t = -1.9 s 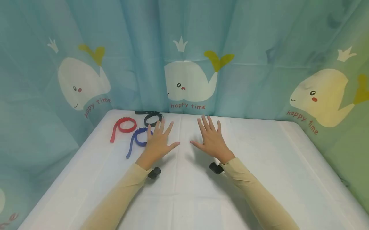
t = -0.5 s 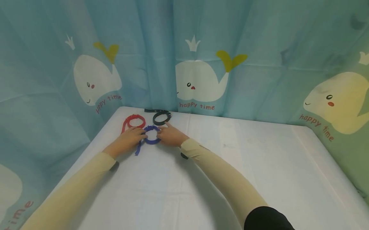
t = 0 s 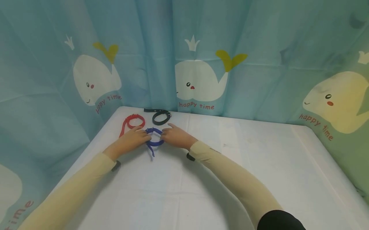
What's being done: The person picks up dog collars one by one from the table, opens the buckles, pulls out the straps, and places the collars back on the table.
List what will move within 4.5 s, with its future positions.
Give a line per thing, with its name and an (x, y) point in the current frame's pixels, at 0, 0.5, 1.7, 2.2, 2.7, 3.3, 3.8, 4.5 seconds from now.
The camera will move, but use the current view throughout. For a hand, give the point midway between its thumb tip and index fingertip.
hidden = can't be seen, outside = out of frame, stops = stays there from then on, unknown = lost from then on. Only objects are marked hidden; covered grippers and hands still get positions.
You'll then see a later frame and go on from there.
blue dog collar: (155, 138) (173, 137) (207, 141) (209, 142) (211, 144) (209, 147) (209, 148) (212, 149)
left hand: (147, 142) (165, 147) (201, 143) (203, 147) (205, 146) (205, 148) (205, 148) (207, 151)
right hand: (164, 140) (184, 143) (214, 142) (214, 148) (215, 147) (210, 148) (210, 149) (212, 153)

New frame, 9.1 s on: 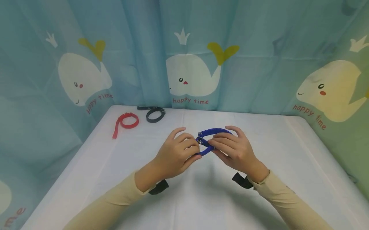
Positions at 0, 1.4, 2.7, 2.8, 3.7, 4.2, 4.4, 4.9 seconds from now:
blue dog collar: (209, 141) (201, 153) (203, 151) (205, 153) (207, 153) stops
right hand: (210, 145) (209, 155) (207, 152) (205, 153) (210, 150) (210, 151) (206, 151) (206, 150)

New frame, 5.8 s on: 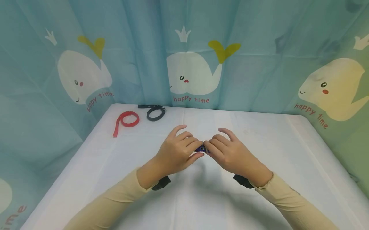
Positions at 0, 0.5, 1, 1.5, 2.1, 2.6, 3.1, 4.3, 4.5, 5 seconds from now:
left hand: (202, 148) (202, 148) (200, 148) (201, 147) (199, 146) (200, 147) (200, 146) (198, 145) (195, 144) (200, 147)

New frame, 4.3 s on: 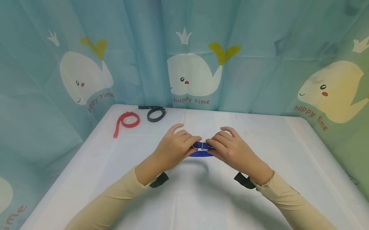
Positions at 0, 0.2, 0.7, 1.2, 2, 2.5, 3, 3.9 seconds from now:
blue dog collar: (202, 149) (201, 147) (201, 150) (205, 150) (209, 139) (211, 137) stops
left hand: (198, 145) (195, 145) (200, 147) (193, 141) (165, 136) (168, 134) (176, 132) (165, 120)
right hand: (207, 147) (207, 146) (205, 147) (213, 145) (245, 138) (245, 138) (242, 139) (216, 124)

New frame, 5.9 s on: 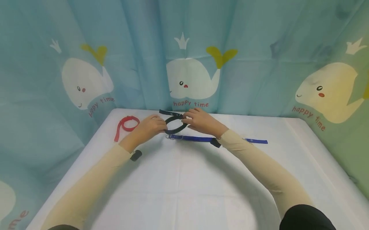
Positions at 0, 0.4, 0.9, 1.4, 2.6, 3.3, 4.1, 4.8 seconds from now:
black dog collar: (175, 123) (186, 131) (192, 129) (196, 132) (200, 133) (201, 136) stops
left hand: (165, 131) (175, 138) (188, 139) (193, 141) (195, 138) (195, 137) (191, 134) (197, 137)
right hand: (185, 125) (196, 135) (201, 137) (202, 138) (205, 136) (202, 138) (210, 133) (200, 138)

